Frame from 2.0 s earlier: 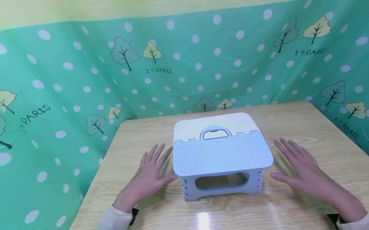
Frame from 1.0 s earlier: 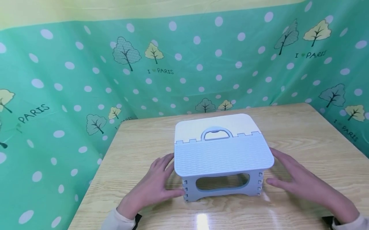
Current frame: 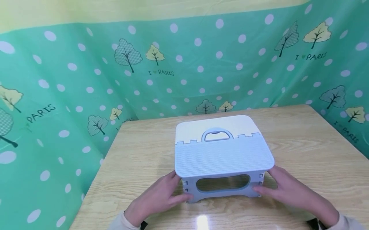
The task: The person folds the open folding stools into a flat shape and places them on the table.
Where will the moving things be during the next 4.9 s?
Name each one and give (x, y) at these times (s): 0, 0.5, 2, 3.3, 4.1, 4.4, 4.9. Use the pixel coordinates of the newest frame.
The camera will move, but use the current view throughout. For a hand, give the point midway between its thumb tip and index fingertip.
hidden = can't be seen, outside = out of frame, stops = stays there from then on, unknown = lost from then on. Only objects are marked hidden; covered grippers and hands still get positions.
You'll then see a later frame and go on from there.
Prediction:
left hand: (189, 180) (193, 178) (197, 182) stops

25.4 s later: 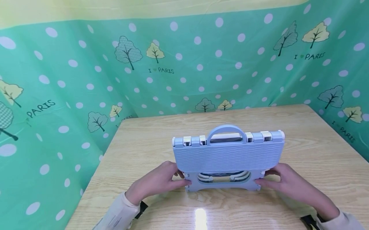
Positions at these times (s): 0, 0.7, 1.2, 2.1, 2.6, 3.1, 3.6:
light blue folding stool: (227, 157) (227, 157) (227, 157) (228, 157) (227, 157) (225, 153) (219, 162)
left hand: (192, 176) (192, 176) (192, 176) (192, 176) (192, 177) (191, 168) (188, 182)

